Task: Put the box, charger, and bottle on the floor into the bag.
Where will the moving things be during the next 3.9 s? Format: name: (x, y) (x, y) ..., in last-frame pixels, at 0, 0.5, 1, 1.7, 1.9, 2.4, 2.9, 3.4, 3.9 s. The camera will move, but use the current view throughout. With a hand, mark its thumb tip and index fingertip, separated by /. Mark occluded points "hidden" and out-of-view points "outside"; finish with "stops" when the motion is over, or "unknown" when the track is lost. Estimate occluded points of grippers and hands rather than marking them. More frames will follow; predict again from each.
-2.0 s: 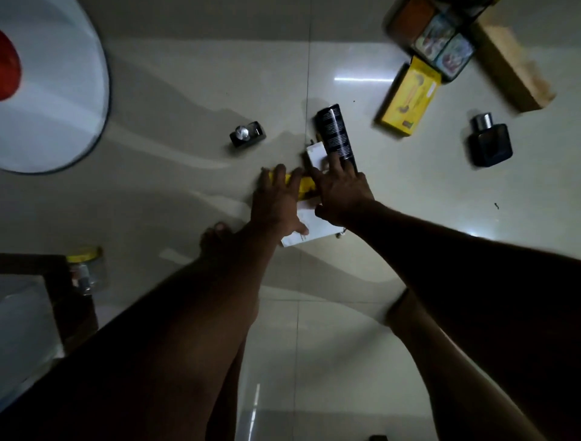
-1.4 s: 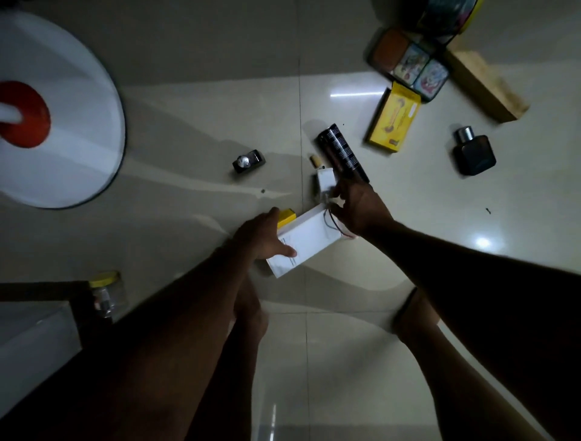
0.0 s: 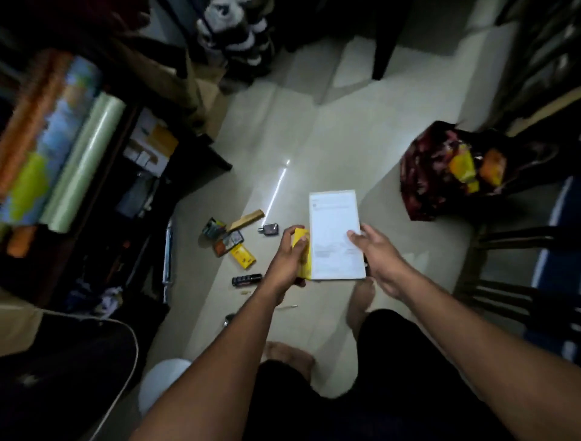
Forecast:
white box: (336, 235) (486, 188) (516, 188) (450, 156) stops
yellow box: (301, 252) (425, 185) (453, 176) (447, 181) (459, 176) (487, 157) stops
left hand: (305, 239)/(307, 232) (462, 168)/(457, 146) (490, 149)/(484, 129) (471, 159)/(462, 142) (481, 159)/(469, 138) (505, 160)/(485, 144) (490, 160)/(481, 149) (356, 219)/(351, 208) (236, 349)/(233, 344)
right hand: (346, 235)/(343, 227) (501, 188)/(504, 180) (539, 182)/(541, 190) (480, 149)/(478, 149) (491, 145)/(484, 148) (516, 142)/(513, 150) (492, 159)/(488, 159) (361, 212)/(359, 208) (251, 311)/(252, 308)

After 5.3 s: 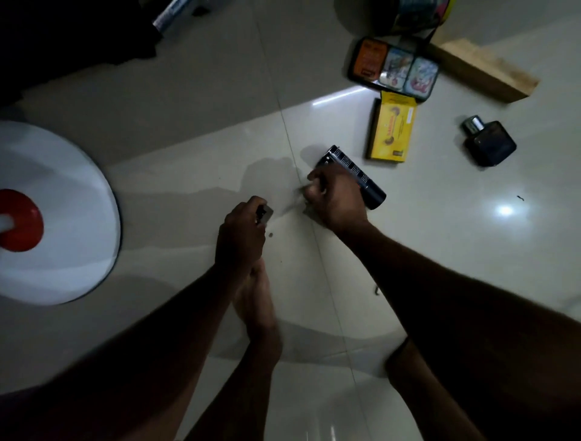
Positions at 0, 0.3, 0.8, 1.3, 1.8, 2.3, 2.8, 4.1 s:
white charger with cable: hidden (328, 214) (359, 236) (403, 266) (471, 314) outside outside outside
small perfume bottle with silver cap: (262, 214) (279, 222) (287, 222) (294, 220) (468, 273) hidden hidden hidden
small tan cork-like piece: hidden hidden (331, 207) (333, 218) outside hidden hidden hidden
left hand: (261, 223)/(263, 207) (281, 230)/(282, 215) (286, 232)/(288, 213) (295, 231)/(295, 212) (417, 286)/(469, 260) outside unknown
right hand: (314, 185)/(314, 184) (342, 204)/(334, 204) (324, 216)/(325, 208) (329, 225)/(329, 220) (556, 302)/(510, 289) unknown

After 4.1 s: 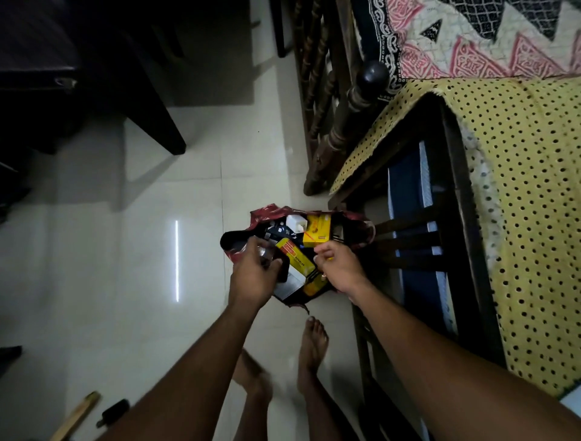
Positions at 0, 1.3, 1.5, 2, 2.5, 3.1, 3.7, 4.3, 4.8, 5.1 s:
small perfume bottle with silver cap: (274, 260) (307, 273) stops
wooden block: (75, 416) (75, 416) (75, 416) (75, 416) (75, 416) (75, 416) (75, 416) (59, 434) outside outside
left hand: (278, 261)/(269, 249) outside outside outside outside outside outside outside outside outside
right hand: (316, 257)/(314, 252) outside outside outside outside outside outside outside/(71, 432) outside outside

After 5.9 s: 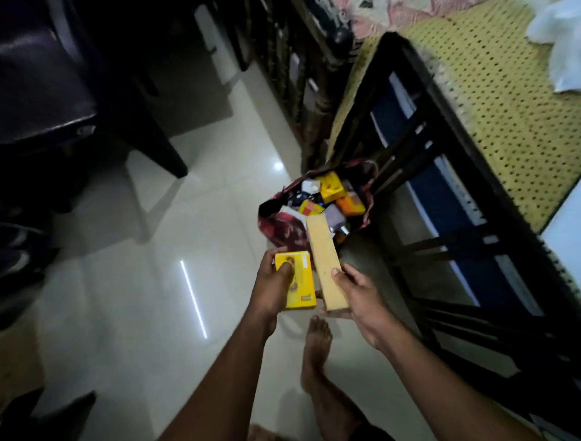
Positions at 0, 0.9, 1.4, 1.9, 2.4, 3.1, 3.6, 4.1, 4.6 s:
yellow box: (296, 280) (313, 222) (322, 218) (325, 213) stops
colorful pencil tin: outside outside outside outside outside outside outside outside (201, 429)
wooden block: (327, 262) (316, 197) (323, 201) stops
left hand: (287, 266)/(291, 253) (308, 209)/(307, 197) (313, 231)/(304, 216) (290, 257)/(291, 250) outside outside outside outside outside
right hand: (332, 272)/(330, 263) (323, 197)/(325, 195) (330, 224)/(327, 201) (297, 239)/(309, 254) (196, 433)/(187, 431) outside outside outside outside/(193, 423)

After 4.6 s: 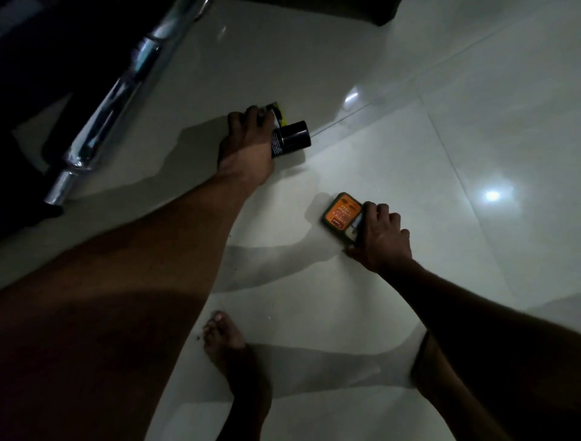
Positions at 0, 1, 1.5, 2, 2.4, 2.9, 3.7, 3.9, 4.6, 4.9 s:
dark square perfume bottle: (363, 214) (363, 214) (372, 216) (448, 258) hidden hidden hidden outside outside hidden
black spray can: (283, 140) (326, 231) (308, 243) stops
colorful pencil tin: (354, 225) (393, 209) (420, 229) (550, 256) hidden hidden hidden outside outside outside
colorful jar with yellow lid: (270, 115) (286, 152) stops
left hand: (261, 162)/(263, 117) (328, 254)/(317, 217) (394, 233)/(382, 187) (495, 250)/(499, 247) unknown
right hand: (345, 252)/(367, 212) (370, 220)/(401, 208) (410, 221)/(429, 225) outside unknown

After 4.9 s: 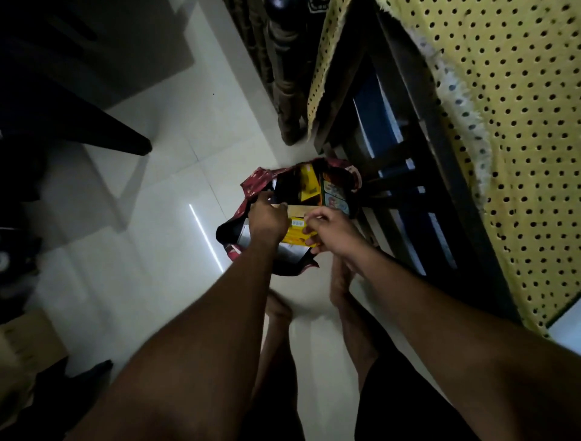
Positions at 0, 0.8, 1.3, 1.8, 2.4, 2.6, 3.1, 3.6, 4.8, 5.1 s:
black spray can: (212, 414) (212, 414) (212, 414) (212, 414) (212, 414) (212, 417) (206, 419) outside outside outside
colorful jar with yellow lid: (161, 432) (161, 432) (161, 432) (161, 432) (161, 432) (156, 432) (172, 431) outside outside outside
left hand: (285, 203)/(277, 195) (211, 342)/(214, 335) outside outside outside (170, 433)/(147, 438) (184, 433)/(159, 434) outside outside outside
right hand: (308, 220)/(304, 221) (215, 335)/(227, 345) outside outside outside/(199, 423) (198, 433)/(201, 411) (195, 433)/(189, 418) outside outside unknown

